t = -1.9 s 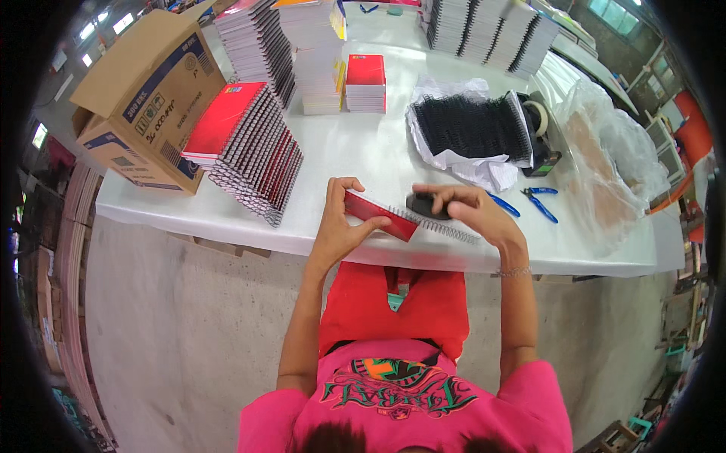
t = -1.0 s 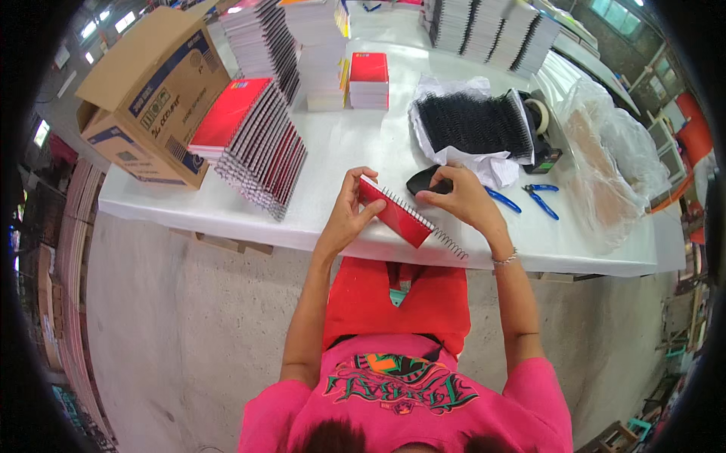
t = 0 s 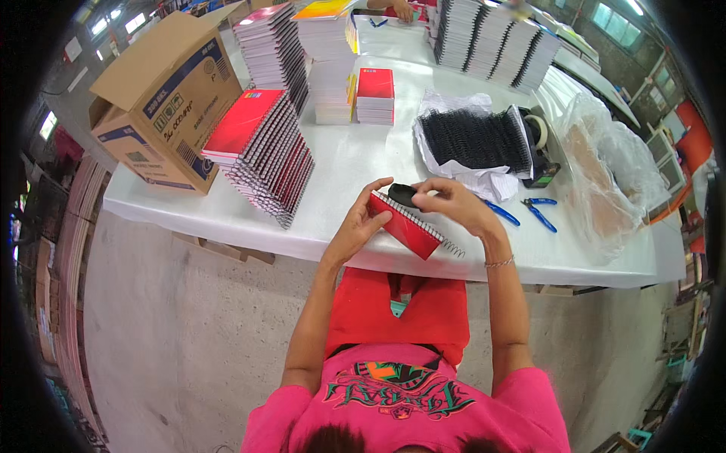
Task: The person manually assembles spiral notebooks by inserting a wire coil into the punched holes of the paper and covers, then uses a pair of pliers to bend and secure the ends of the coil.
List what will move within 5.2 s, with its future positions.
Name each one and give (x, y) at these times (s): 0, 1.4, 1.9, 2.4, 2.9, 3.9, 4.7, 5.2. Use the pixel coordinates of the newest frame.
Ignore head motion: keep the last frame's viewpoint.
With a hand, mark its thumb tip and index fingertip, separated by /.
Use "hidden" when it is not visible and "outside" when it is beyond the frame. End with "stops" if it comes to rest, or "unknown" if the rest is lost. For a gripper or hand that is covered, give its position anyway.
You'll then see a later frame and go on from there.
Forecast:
red notebook: (406, 226) (414, 219) (412, 212) (410, 211) (397, 209) (247, 119) stops
black spiral wire coil: (420, 223) (418, 213) (413, 202) (412, 198) (398, 194) (270, 123) (262, 123) (262, 123)
blue-handled pliers: (497, 212) (405, 236) (392, 233) (392, 234) (431, 232) (502, 214) stops
left hand: (392, 213)/(387, 178) (386, 214)/(388, 201) (378, 215)/(385, 200) (373, 219)/(381, 205) (371, 213)/(367, 199) (206, 129)/(210, 134) (209, 133)/(197, 129) (358, 176)/(352, 165)
right hand: (412, 204)/(419, 204) (393, 255)/(407, 220) (384, 255)/(396, 221) (381, 256)/(393, 229) (429, 242)/(425, 224) (427, 127)/(426, 125) (389, 93)/(393, 99) (391, 93)/(393, 98)

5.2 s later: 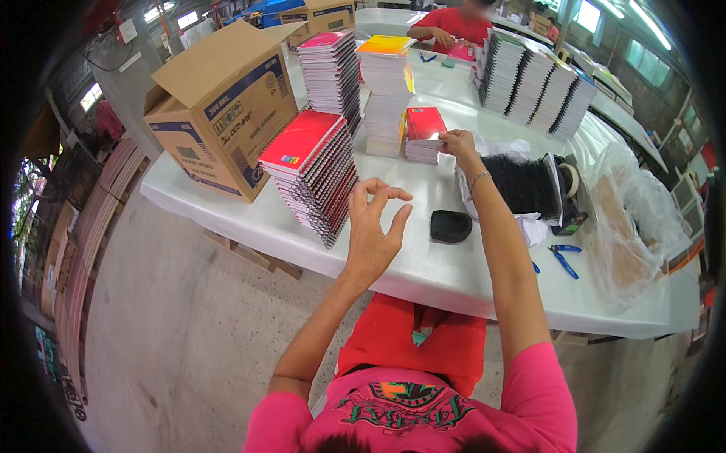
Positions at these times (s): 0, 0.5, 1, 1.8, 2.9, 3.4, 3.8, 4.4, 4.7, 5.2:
red notebook: (425, 125) (429, 213) (425, 256) (420, 255) (419, 251) (427, 250) (424, 255) (423, 259) (423, 257) (431, 260)
black spiral wire coil: hidden hidden hidden hidden (465, 258) (468, 248) (473, 264) (468, 284) (468, 287) (466, 276)
black rounded pad: (450, 226) (450, 226) (450, 226) (450, 226) (450, 226) (450, 226) (448, 225) (475, 257) (460, 265) (462, 247)
left hand: (404, 209)/(401, 198) (416, 215)/(420, 198) (411, 252)/(422, 244) (450, 269)/(424, 250) (448, 262)/(425, 245) (429, 246)/(420, 225) (421, 253)/(402, 234) (432, 269)/(408, 231) (432, 267)/(410, 224) (433, 265)/(416, 218)
right hand: (437, 131)/(438, 136) (450, 210)/(450, 198) (515, 186)/(523, 177) (519, 168)/(514, 159) (463, 265)/(461, 258) (458, 247)/(461, 244) (456, 241)/(453, 231) (468, 265)/(479, 266) (467, 266)/(480, 268) (462, 258)/(478, 258)

